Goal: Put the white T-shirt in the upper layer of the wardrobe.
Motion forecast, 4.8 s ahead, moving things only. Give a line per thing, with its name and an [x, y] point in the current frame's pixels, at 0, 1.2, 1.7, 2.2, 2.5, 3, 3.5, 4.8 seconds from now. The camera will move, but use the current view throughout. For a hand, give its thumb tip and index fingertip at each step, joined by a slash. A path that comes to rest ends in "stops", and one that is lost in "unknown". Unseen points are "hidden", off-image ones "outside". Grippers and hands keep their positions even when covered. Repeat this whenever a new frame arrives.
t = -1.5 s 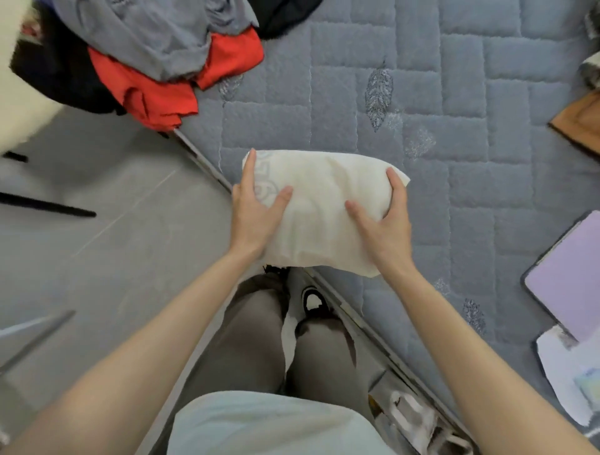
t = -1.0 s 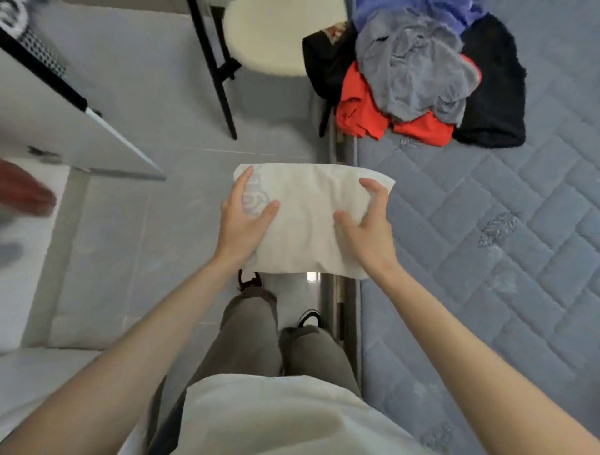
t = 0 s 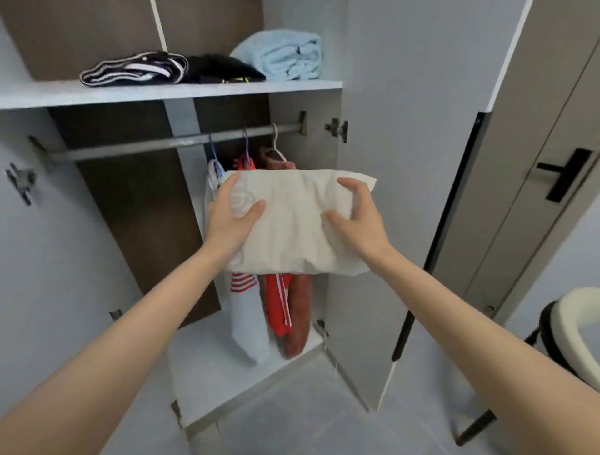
white T-shirt: [294, 221] outside [54, 64] [51, 72] [51, 79] [53, 72] [65, 64] [112, 52]
left hand: [263, 197]/[238, 170] outside [37, 62]/[22, 64] [59, 75]/[33, 67] [17, 56]/[6, 60] [16, 67]/[8, 71] [24, 53]/outside [350, 179]/[349, 158]
right hand: [329, 210]/[338, 179] outside [58, 49]/[33, 40] [55, 72]/[63, 88] [43, 66]/[57, 80] [49, 74]/[49, 70] [97, 63]/[82, 59] [410, 188]/[396, 177]

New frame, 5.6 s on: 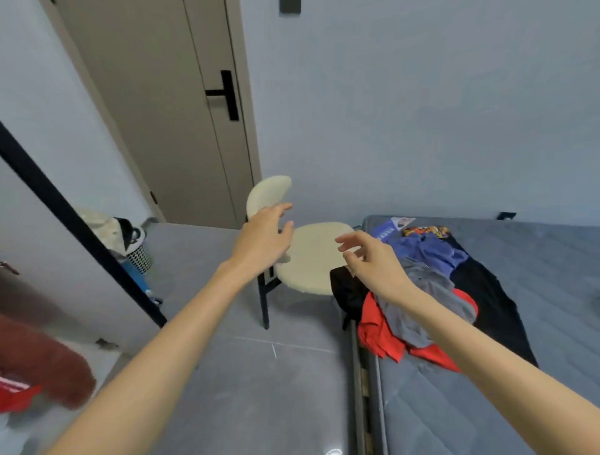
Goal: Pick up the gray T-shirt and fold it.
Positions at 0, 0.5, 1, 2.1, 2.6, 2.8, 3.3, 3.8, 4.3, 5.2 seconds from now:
gray printed T-shirt: [429, 296] [429, 296] [429, 296] [425, 270] [409, 300] [384, 313] [415, 388] [440, 430] [361, 399] [388, 363]
left hand: [289, 217]/[291, 199] [361, 262]/[368, 250] [401, 278]/[405, 268] [420, 308]/[417, 295] [427, 274]/[414, 285] [440, 289]/[417, 297] [460, 347]/[435, 366] [443, 390]/[436, 342] [347, 323]/[369, 334] [368, 348]/[383, 343]
right hand: [347, 253]/[335, 243] [417, 308]/[411, 298] [442, 314]/[443, 311] [450, 291]/[450, 289] [446, 318]/[461, 307] [430, 318]/[434, 310] [431, 389]/[429, 374] [439, 336]/[433, 354] [410, 413]/[436, 413] [450, 299]/[427, 292]

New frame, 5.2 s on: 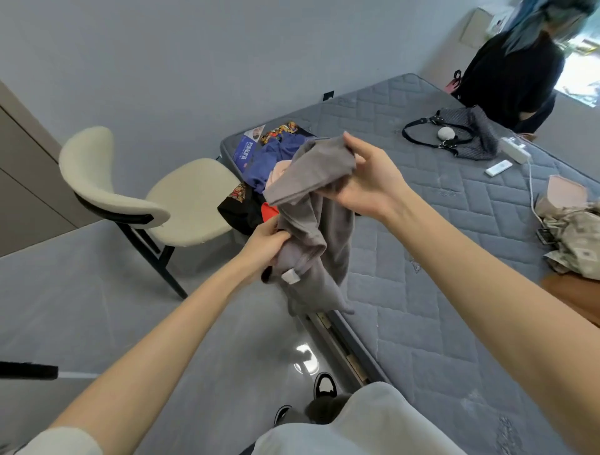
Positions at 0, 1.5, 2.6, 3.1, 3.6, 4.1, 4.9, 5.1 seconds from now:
gray printed T-shirt: [314, 225] [376, 273] [367, 322] [333, 410] [310, 453] [328, 376] [398, 240] [399, 238]
left hand: [294, 227]/[302, 215] [313, 289]/[314, 259] [279, 272]/[292, 265] [260, 381]/[256, 390] [267, 352]/[246, 355] [309, 300]/[283, 290] [396, 182]/[380, 176] [397, 184]/[384, 182]
right hand: [336, 140]/[317, 146] [401, 219]/[394, 214] [442, 303]/[447, 314] [397, 404]/[403, 414] [411, 413]/[441, 449] [444, 379]/[444, 399] [479, 231]/[473, 235] [473, 230]/[468, 234]

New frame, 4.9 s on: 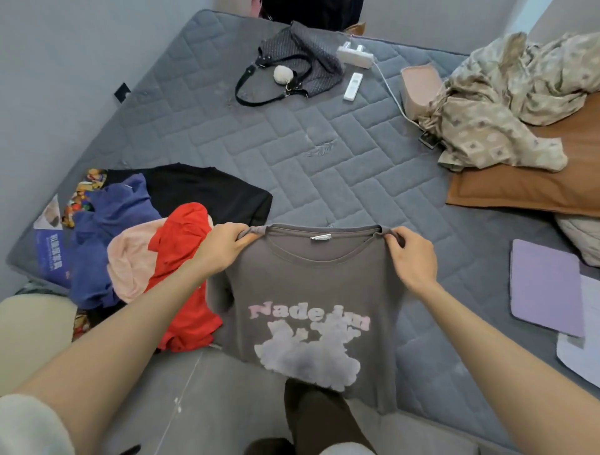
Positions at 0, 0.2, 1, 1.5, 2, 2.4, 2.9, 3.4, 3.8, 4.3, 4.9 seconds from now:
gray printed T-shirt: [312, 314] [311, 290] [300, 281] [283, 276] [269, 277] [267, 279] [278, 284] [315, 296] [309, 295] [302, 293] [316, 299]
left hand: [260, 230]/[234, 242] [266, 212]/[249, 223] [239, 260]/[235, 252] [230, 256]/[227, 257] [193, 261]/[187, 262] [206, 274]/[198, 262] [237, 267]/[233, 242] [271, 287]/[273, 290] [255, 287]/[257, 296] [242, 294]/[240, 297] [329, 270]/[327, 262]
right hand: [391, 233]/[386, 239] [379, 217]/[376, 222] [284, 240]/[280, 233] [240, 234]/[247, 232] [229, 235]/[229, 224] [208, 244]/[204, 234] [236, 217]/[230, 217] [307, 250]/[306, 247] [258, 232]/[265, 226] [263, 223]/[262, 218] [383, 260]/[381, 254]

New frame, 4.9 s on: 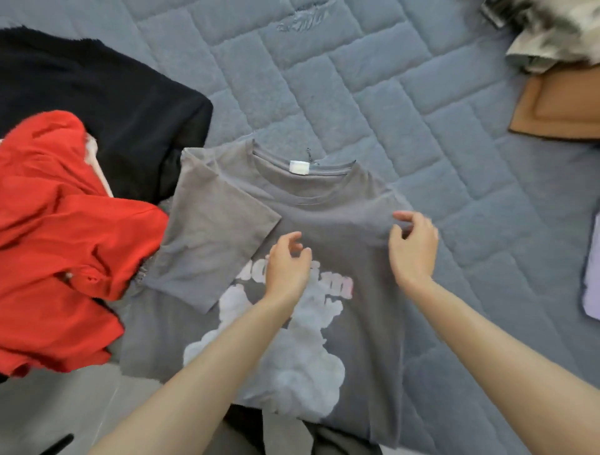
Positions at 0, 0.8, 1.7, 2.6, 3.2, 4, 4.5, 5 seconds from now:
gray printed T-shirt: [281, 291] [305, 285] [328, 292] [311, 307] [309, 306] [269, 296] [268, 288] [268, 287]
left hand: [305, 248]/[301, 232] [379, 251]/[376, 253] [436, 271]/[446, 235] [448, 371]/[452, 329] [399, 320]/[398, 323] [282, 311]/[280, 307] [226, 207]/[246, 165] [239, 197]/[228, 164]
right hand: [399, 230]/[397, 217] [418, 218]/[414, 223] [516, 252]/[529, 253] [492, 298]/[487, 299] [471, 239]/[473, 249] [332, 286]/[331, 249] [337, 225]/[354, 182] [332, 218]/[347, 203]

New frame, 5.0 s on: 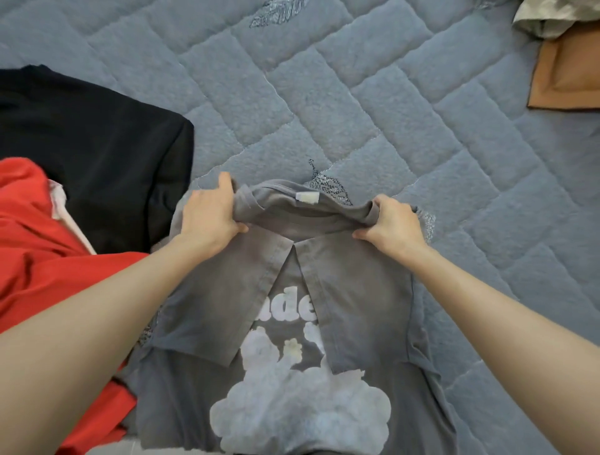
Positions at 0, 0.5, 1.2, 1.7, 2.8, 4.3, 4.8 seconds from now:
gray printed T-shirt: [295, 324] [295, 374] [292, 390] [299, 377] [320, 270] [315, 299] [322, 298]
left hand: [246, 225]/[227, 189] [194, 321]/[224, 295] [221, 364]/[222, 349] [184, 320]/[196, 290] [194, 239]/[222, 206] [298, 324]/[295, 289] [396, 256]/[389, 220]
right hand: [354, 234]/[369, 215] [392, 332]/[390, 316] [351, 370]/[355, 350] [380, 313]/[379, 305] [422, 251]/[425, 242] [354, 349]/[371, 319] [385, 351]/[382, 365]

